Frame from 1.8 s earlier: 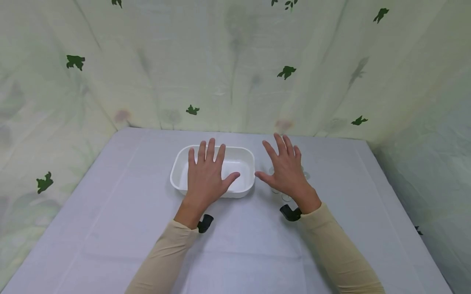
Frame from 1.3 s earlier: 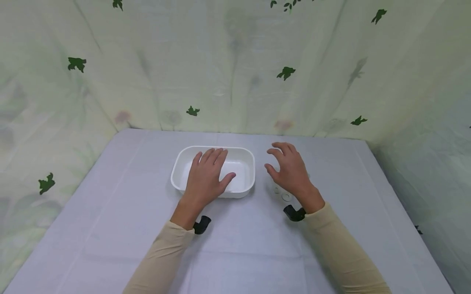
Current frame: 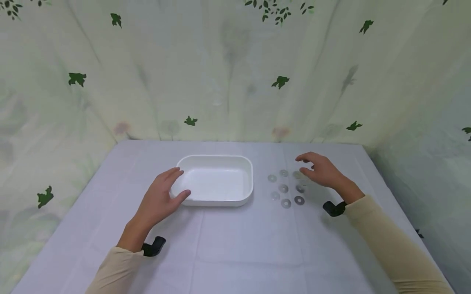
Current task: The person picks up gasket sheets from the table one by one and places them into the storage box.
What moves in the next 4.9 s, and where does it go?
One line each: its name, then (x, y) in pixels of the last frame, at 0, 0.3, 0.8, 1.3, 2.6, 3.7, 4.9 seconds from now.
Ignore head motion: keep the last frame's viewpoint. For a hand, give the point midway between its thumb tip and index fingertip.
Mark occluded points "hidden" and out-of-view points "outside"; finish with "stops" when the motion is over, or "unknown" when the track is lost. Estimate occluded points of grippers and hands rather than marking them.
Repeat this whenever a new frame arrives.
silver metal washer gasket: (297, 174) (297, 174) (297, 174) (297, 174) (295, 171) (242, 156) (213, 166)
right hand: (291, 165) (297, 167) (293, 172) (290, 176) (287, 172) (233, 158) (205, 169)

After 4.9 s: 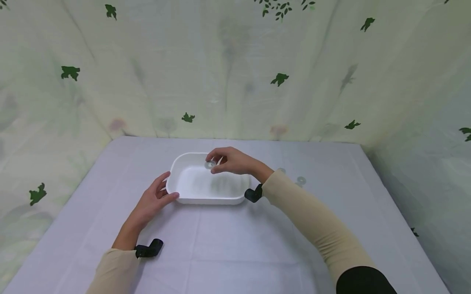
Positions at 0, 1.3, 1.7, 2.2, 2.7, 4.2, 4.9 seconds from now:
silver metal washer gasket: (210, 164) (212, 189) stops
silver metal washer gasket: (281, 171) (281, 171) (281, 171) (281, 171) (281, 169) (279, 168) (269, 152)
right hand: (202, 167) (258, 156) (274, 159) (274, 167) (275, 170) (272, 169) (261, 155)

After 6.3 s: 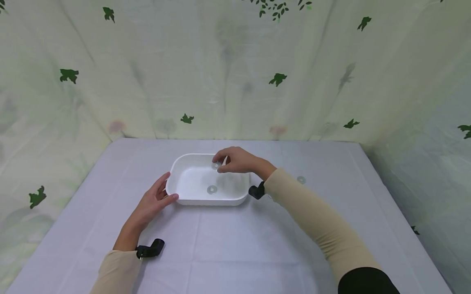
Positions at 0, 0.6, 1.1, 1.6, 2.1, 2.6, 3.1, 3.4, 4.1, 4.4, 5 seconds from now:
silver metal washer gasket: (216, 165) (215, 165) (217, 182) stops
silver metal washer gasket: (301, 180) (301, 180) (301, 180) (301, 180) (301, 180) (301, 180) (301, 180) (302, 178) (303, 178) (302, 176) (277, 155)
right hand: (209, 168) (207, 168) (213, 162) (242, 160) (268, 166) (282, 168) (295, 175) (294, 179) (295, 180) (294, 177) (268, 157)

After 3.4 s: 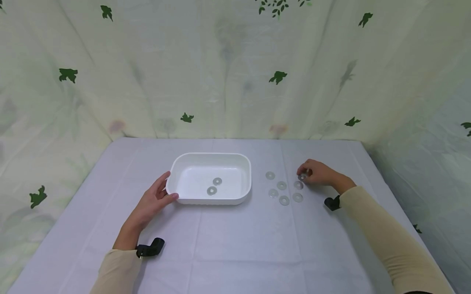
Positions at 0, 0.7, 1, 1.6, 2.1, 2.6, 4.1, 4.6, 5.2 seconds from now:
silver metal washer gasket: (302, 176) (303, 177) (302, 175) (277, 154) (249, 155) (234, 158) (226, 167) (225, 178) (225, 178)
right hand: (295, 178) (296, 179) (295, 176) (268, 155) (241, 157) (226, 160) (218, 168) (223, 162) (257, 159)

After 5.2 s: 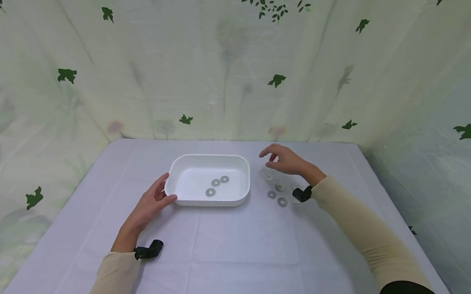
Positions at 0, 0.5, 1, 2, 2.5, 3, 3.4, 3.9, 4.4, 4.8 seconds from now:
silver metal washer gasket: (268, 177) (268, 177) (269, 176) (267, 168) (259, 153) (243, 158) (239, 163) (233, 170) (231, 173) (233, 186)
right hand: (256, 161) (267, 171) (261, 177) (259, 169) (250, 155) (236, 160) (231, 164) (226, 172) (225, 173) (231, 168)

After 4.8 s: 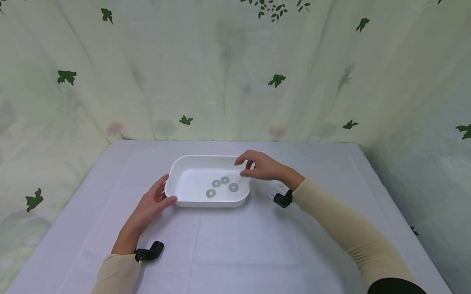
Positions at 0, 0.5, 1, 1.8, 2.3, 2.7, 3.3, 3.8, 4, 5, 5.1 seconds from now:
silver metal washer gasket: (297, 187) (297, 187) (297, 187) (298, 186) (299, 184) (298, 184) (284, 167) (249, 164) (234, 167) (221, 182) (221, 182)
right hand: (231, 169) (264, 170) (287, 177) (290, 186) (291, 185) (290, 184) (274, 168) (240, 164) (226, 170) (214, 183) (214, 184)

